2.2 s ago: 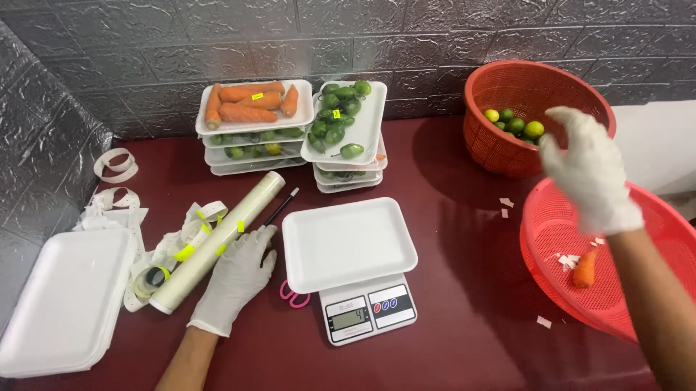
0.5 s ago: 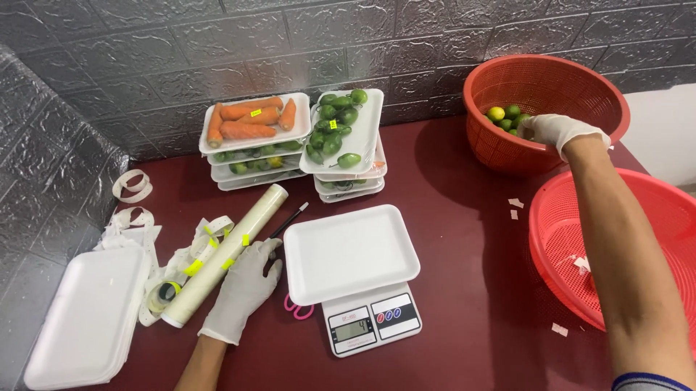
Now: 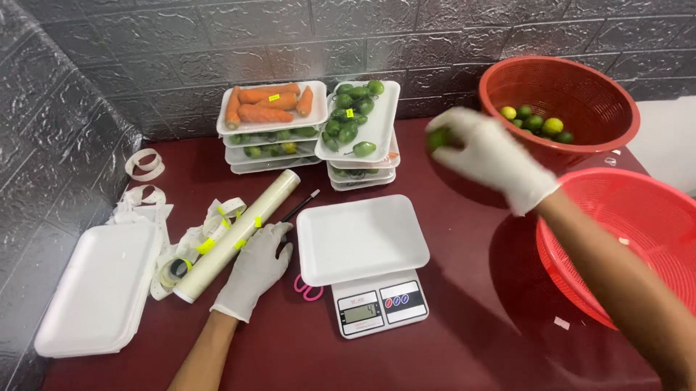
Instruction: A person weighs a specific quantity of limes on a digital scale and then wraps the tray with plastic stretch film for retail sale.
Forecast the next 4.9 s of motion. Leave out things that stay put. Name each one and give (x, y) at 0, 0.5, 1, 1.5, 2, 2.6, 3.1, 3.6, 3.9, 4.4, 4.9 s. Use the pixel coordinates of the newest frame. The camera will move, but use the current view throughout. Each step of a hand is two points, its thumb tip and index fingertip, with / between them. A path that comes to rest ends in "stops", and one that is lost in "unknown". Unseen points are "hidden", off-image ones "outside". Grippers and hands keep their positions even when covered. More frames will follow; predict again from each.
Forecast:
green lime: (439, 139) (336, 226) stops
dark green lime with stem: hidden hidden hidden hidden hidden (533, 101) (380, 193) (357, 222) stops
right hand: (439, 155)/(428, 123) (339, 240)/(321, 221) (450, 86)/(440, 78) (529, 136)/(535, 141) (529, 140)/(526, 138) (519, 118)/(519, 108) (379, 204)/(370, 181) (352, 218)/(346, 192) (459, 79)/(450, 70) (533, 141)/(540, 149) (527, 136)/(522, 144)

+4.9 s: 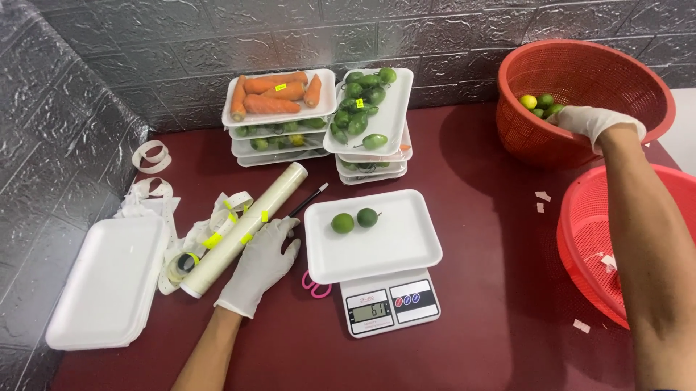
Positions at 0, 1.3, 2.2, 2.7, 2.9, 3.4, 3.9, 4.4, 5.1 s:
large green lime: hidden hidden hidden hidden hidden hidden (499, 123) (415, 222) (412, 221)
right hand: (549, 128)/(544, 136) (396, 228)/(387, 203) (570, 149)/(565, 148) (570, 135)/(575, 145) (572, 135)/(575, 146) (576, 137)/(577, 148) (486, 142)/(485, 112) (414, 239)/(411, 202) (570, 76)/(565, 71)

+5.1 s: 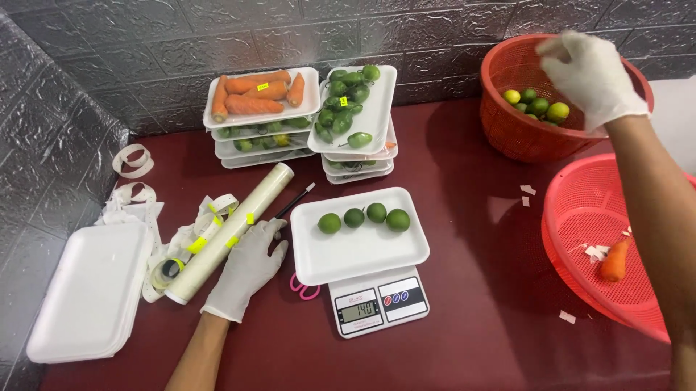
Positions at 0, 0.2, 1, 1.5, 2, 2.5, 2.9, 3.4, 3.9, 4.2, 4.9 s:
dark green lime: hidden hidden hidden (492, 90) (372, 225) (380, 230) stops
yellowish green lime: hidden hidden hidden hidden hidden hidden hidden hidden hidden (543, 81) (371, 199)
right hand: (550, 69)/(545, 64) (552, 124)/(566, 131) (568, 125)/(567, 128) (485, 103)/(483, 82) (375, 239)/(365, 219) (399, 161)/(396, 143) (558, 95)/(554, 81) (540, 118)/(535, 119) (535, 117)/(536, 128) (546, 88)/(533, 76) (376, 214)/(359, 191)

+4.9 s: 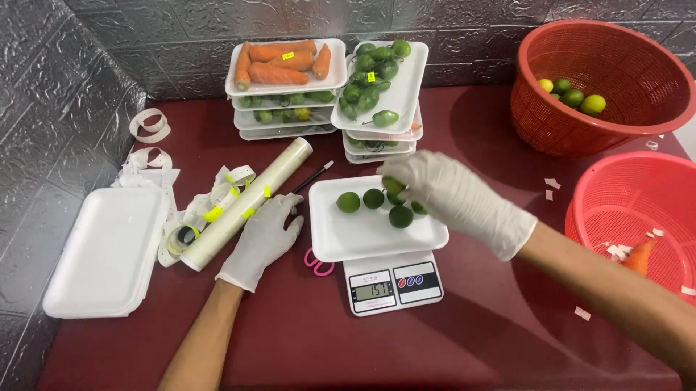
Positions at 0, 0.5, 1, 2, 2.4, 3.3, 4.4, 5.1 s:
yellowish green lime: (393, 182) (371, 222) stops
right hand: (398, 198)/(382, 173) (381, 233)/(364, 219) (432, 122)/(418, 93) (591, 99)/(573, 90) (559, 109)/(557, 120) (356, 222)/(341, 197) (562, 27)/(556, 4) (577, 92)/(578, 99)

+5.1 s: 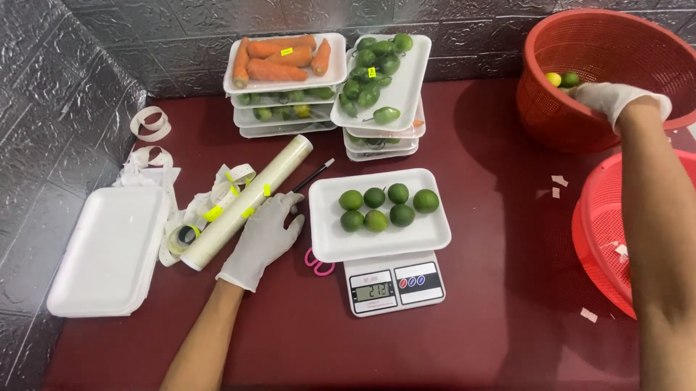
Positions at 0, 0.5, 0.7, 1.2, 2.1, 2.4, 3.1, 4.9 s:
dark green lime: hidden hidden hidden (567, 51) (435, 222) stops
right hand: (592, 85)/(593, 92) (571, 102)/(581, 116) (574, 102)/(583, 117) (560, 71)/(559, 38) (453, 185)/(446, 155) (598, 58)/(591, 44) (596, 111)/(601, 123) (574, 55)/(563, 45)

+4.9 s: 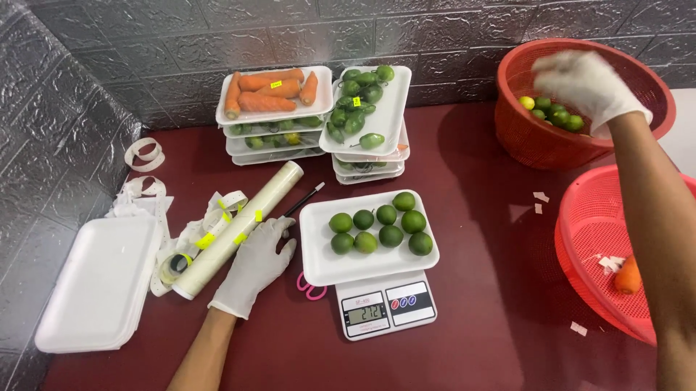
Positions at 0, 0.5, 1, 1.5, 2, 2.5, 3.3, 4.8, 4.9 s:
green lime: hidden hidden hidden (419, 109) (319, 210) (325, 215) stops
green lime: hidden hidden hidden hidden hidden hidden hidden (424, 120) (395, 150)
right hand: (538, 83)/(529, 74) (575, 118)/(564, 102) (532, 122)/(515, 118) (423, 124)/(413, 97) (323, 222)/(307, 203) (349, 167)/(326, 167) (591, 104)/(556, 106) (427, 137)/(413, 110) (399, 166)/(378, 140)

